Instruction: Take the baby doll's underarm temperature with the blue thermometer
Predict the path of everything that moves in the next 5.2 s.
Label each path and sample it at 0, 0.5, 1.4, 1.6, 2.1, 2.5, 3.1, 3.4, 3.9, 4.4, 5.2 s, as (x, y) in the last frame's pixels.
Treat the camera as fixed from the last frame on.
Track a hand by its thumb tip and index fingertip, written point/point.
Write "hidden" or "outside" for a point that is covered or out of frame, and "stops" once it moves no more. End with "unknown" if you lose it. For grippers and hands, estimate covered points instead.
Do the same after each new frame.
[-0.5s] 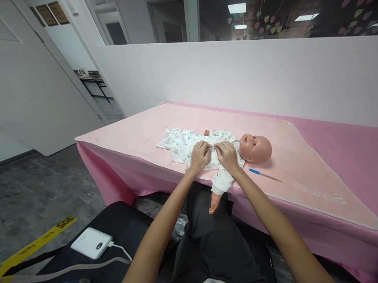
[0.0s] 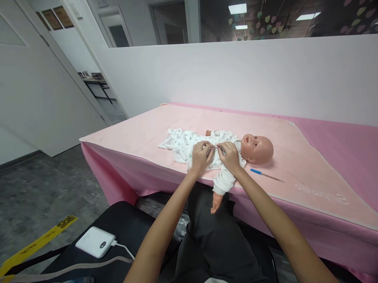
left hand: (213, 149)/(214, 149) (215, 151)/(215, 151) (195, 151)/(201, 148) (195, 152)/(202, 152) (202, 155)/(205, 152) (203, 156)/(205, 152) (203, 155)/(203, 153) stops
right hand: (218, 147)/(216, 148) (220, 148)/(216, 149) (203, 154)/(200, 153) (203, 154)/(202, 154) (206, 151)/(205, 154) stops

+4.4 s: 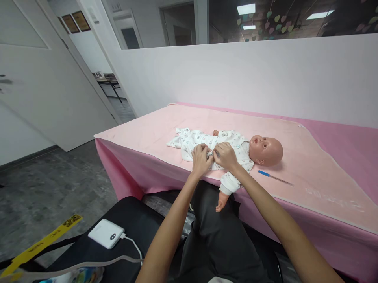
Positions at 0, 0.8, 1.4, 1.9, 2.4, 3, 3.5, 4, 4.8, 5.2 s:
blue-capped thermometer: (274, 177) (274, 177) (274, 177) (274, 177) (274, 177) (276, 168) (269, 173) (274, 159) (273, 140) (290, 115)
left hand: (210, 155)/(211, 154) (208, 155)/(211, 154) (201, 154)/(201, 158) (199, 147)/(200, 146) (199, 147)/(205, 148) stops
right hand: (214, 151)/(214, 154) (214, 151)/(214, 154) (214, 150)/(214, 154) (219, 147)/(218, 150) (257, 165)/(256, 163) (277, 163)/(279, 168) (264, 171)/(269, 182) (288, 116)/(280, 138) (287, 121)/(284, 122) (277, 115)/(270, 126)

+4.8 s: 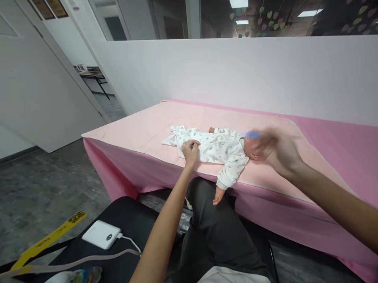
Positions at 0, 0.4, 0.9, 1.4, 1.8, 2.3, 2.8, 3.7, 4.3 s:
blue-capped thermometer: (266, 136) (281, 113) (264, 120) (254, 136) (262, 163) (267, 170) stops
left hand: (195, 145)/(200, 146) (195, 145)/(200, 146) (194, 145)/(200, 146) (194, 145)/(199, 146) (196, 144)/(200, 143) (238, 145)/(240, 143) (237, 146)/(238, 143) (233, 142)/(233, 143) (233, 143)/(232, 140)
right hand: (278, 119)/(276, 119) (270, 113)/(263, 123) (260, 118)/(259, 115) (255, 124)/(255, 126) (259, 153)/(258, 164) (265, 168)/(266, 168) (271, 168)/(267, 166) (235, 144)/(231, 137) (235, 143)/(232, 136)

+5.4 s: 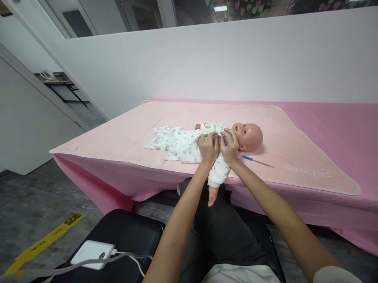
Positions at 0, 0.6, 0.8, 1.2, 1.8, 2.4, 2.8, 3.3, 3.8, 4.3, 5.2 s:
left hand: (216, 136)/(217, 134) (218, 138)/(219, 135) (220, 138)/(220, 135) (221, 137)/(220, 134) (217, 138)/(212, 136) (205, 141)/(208, 140) (206, 140)/(208, 139) stops
right hand: (224, 136)/(219, 134) (225, 136)/(221, 131) (225, 136)/(223, 131) (225, 137)/(224, 129) (227, 136)/(222, 132) (222, 141)/(216, 136) (214, 140)/(211, 140) stops

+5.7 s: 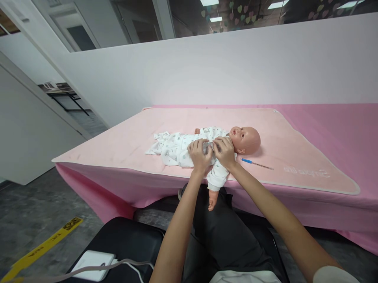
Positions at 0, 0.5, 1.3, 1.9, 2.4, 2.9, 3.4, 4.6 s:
left hand: (209, 146)/(209, 143) (209, 145)/(209, 143) (210, 144)/(210, 143) (200, 149)/(198, 147) (192, 150)/(194, 148) (192, 147)/(195, 145) (195, 147)/(195, 147) (191, 147)/(192, 146)

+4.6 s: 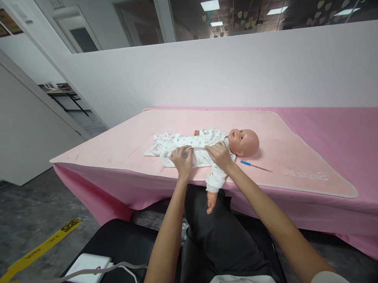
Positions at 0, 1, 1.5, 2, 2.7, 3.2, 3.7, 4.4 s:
blue-capped thermometer: (255, 166) (255, 166) (255, 166) (257, 167) (225, 129) (215, 133) hidden hidden
left hand: (190, 149)/(191, 148) (180, 155)/(185, 148) (218, 148)/(217, 145) (199, 126)/(200, 132) (209, 121)/(206, 123) (207, 134)/(212, 134) (193, 141)/(202, 139) (208, 134)/(203, 135)
right hand: (208, 149)/(205, 149) (214, 150)/(206, 146) (277, 176)/(275, 174) (269, 173)/(268, 172) (234, 128)/(230, 131) (221, 133)/(218, 136) (234, 137)/(231, 133) (254, 127)/(251, 127)

